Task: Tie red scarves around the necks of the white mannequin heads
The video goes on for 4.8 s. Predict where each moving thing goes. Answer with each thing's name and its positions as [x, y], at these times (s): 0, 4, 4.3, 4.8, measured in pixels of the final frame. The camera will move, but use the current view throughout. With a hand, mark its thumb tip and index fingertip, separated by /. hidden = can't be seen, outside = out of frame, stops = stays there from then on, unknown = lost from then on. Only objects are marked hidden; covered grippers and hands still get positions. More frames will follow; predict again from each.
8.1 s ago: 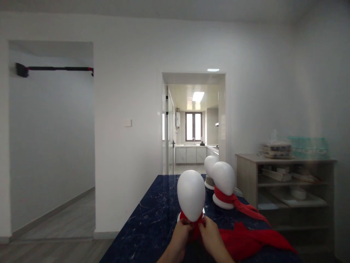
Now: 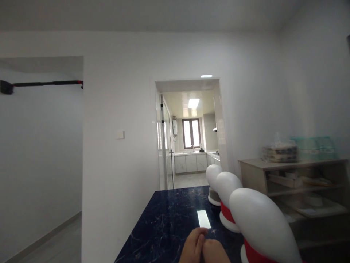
white mannequin head: [264, 228] [246, 228] [215, 208] [180, 200]
bright red scarf: [257, 256] outside [218, 238] [216, 247]
left hand: [206, 236]/[210, 233] outside/[220, 248] [212, 253]/[206, 223] [182, 220]/[174, 211]
right hand: [195, 251]/[196, 238] [265, 262]/[260, 240] [223, 233]/[223, 228] [186, 229]/[188, 229]

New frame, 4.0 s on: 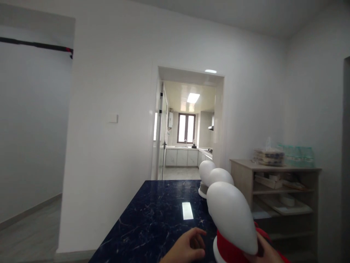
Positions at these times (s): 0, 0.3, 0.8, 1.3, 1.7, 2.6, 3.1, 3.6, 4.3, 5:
white mannequin head: [232, 221] [206, 201] [172, 191] [172, 193] [172, 193] [177, 198] [176, 199] [175, 201] [178, 200] [172, 198]
bright red scarf: [232, 252] [208, 228] [203, 236] [209, 240] [212, 242] [179, 235] [161, 226] [171, 226] [172, 227] [180, 234]
left hand: [203, 259]/[207, 237] [199, 241]/[196, 214] [173, 210]/[164, 201] [172, 213]/[168, 213] [173, 222]/[174, 219] unknown
right hand: [246, 251]/[243, 232] [212, 224]/[212, 220] [175, 219]/[177, 219] [175, 222]/[175, 220] [175, 216]/[178, 218] [184, 207]/[183, 206] unknown

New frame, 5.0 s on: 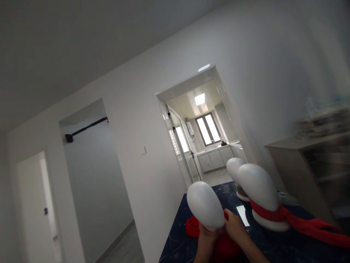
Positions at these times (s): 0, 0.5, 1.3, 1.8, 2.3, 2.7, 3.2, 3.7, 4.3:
white mannequin head: [206, 207] [173, 200] [176, 197] stops
bright red scarf: [223, 245] [211, 237] [207, 240] [210, 241] [204, 242] [205, 231] [208, 240] [202, 232] [197, 224]
left hand: [222, 230]/[207, 212] [182, 206]/[176, 205] [180, 210]/[175, 200] [182, 211]/[181, 203] [176, 221]/[172, 224] [218, 247]/[206, 211] [210, 218]/[210, 228] unknown
right hand: [224, 218]/[221, 219] [237, 215]/[233, 214] [225, 248]/[214, 241] [228, 253]/[218, 245] [223, 231]/[217, 227] [200, 212]/[201, 208] [235, 219]/[232, 218] [248, 235]/[239, 230] [249, 241]/[241, 237]

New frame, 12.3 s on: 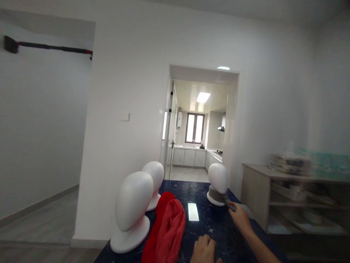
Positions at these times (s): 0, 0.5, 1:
white mannequin head: [218, 181] [220, 185] [221, 189]
gray scarf: [220, 197] [220, 200] [221, 204]

